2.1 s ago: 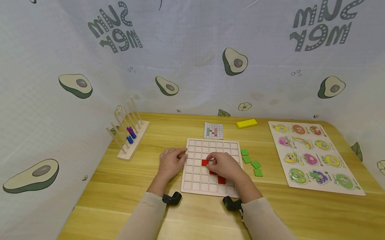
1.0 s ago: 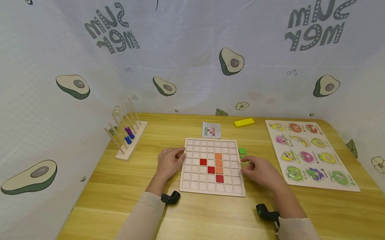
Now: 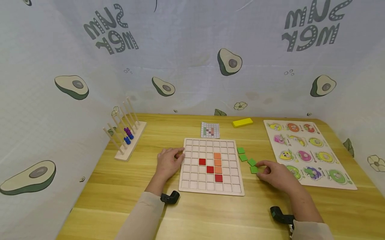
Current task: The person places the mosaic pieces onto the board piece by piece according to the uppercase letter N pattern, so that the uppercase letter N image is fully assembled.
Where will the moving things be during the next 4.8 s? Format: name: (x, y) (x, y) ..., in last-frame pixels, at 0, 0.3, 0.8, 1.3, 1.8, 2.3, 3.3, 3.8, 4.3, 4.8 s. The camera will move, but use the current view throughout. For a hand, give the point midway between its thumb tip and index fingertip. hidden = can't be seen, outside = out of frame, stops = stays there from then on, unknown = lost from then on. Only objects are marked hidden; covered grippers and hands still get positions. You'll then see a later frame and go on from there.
green square mosaic tile: (254, 170) (255, 170) (254, 171) (245, 165) (225, 159) (207, 154) (195, 154) stops
right hand: (265, 172) (265, 173) (265, 173) (255, 168) (235, 162) (216, 156) (204, 155) (217, 157) (238, 160) (254, 161)

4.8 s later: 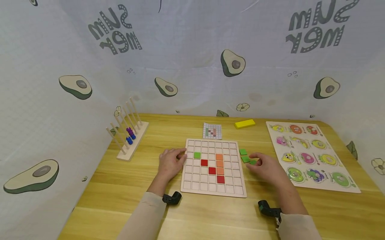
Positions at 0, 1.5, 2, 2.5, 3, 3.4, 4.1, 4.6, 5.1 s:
green square mosaic tile: (253, 162) (254, 163) (244, 160) (226, 162) (213, 163) (203, 163) (197, 162) stops
right hand: (256, 162) (265, 166) (255, 164) (236, 165) (223, 166) (213, 167) (206, 164) stops

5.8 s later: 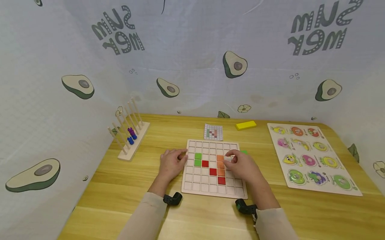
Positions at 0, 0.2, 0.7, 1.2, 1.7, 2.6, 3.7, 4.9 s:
green square mosaic tile: (246, 160) (246, 160) (246, 160) (246, 160) (248, 161) (248, 162) (235, 160) (213, 165)
right hand: (232, 160) (241, 161) (254, 163) (257, 164) (259, 164) (260, 164) (246, 162) (223, 167)

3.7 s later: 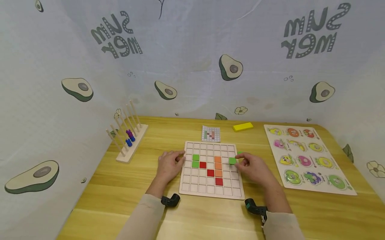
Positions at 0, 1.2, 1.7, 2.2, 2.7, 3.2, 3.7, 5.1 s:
green square mosaic tile: (232, 161) (210, 165) (202, 166) (197, 171) stops
right hand: (243, 163) (220, 168) (211, 170) (206, 173) (204, 174) (206, 171) (224, 162) (251, 157)

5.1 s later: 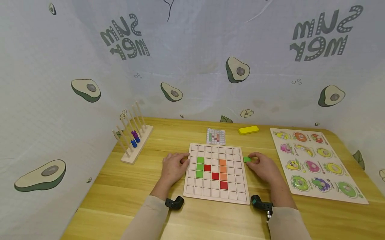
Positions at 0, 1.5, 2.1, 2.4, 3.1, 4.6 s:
green square mosaic tile: (247, 159) (239, 157) (226, 160) (219, 164) (204, 176) (199, 182)
right hand: (256, 161) (250, 159) (235, 163) (229, 167) (214, 180) (223, 170)

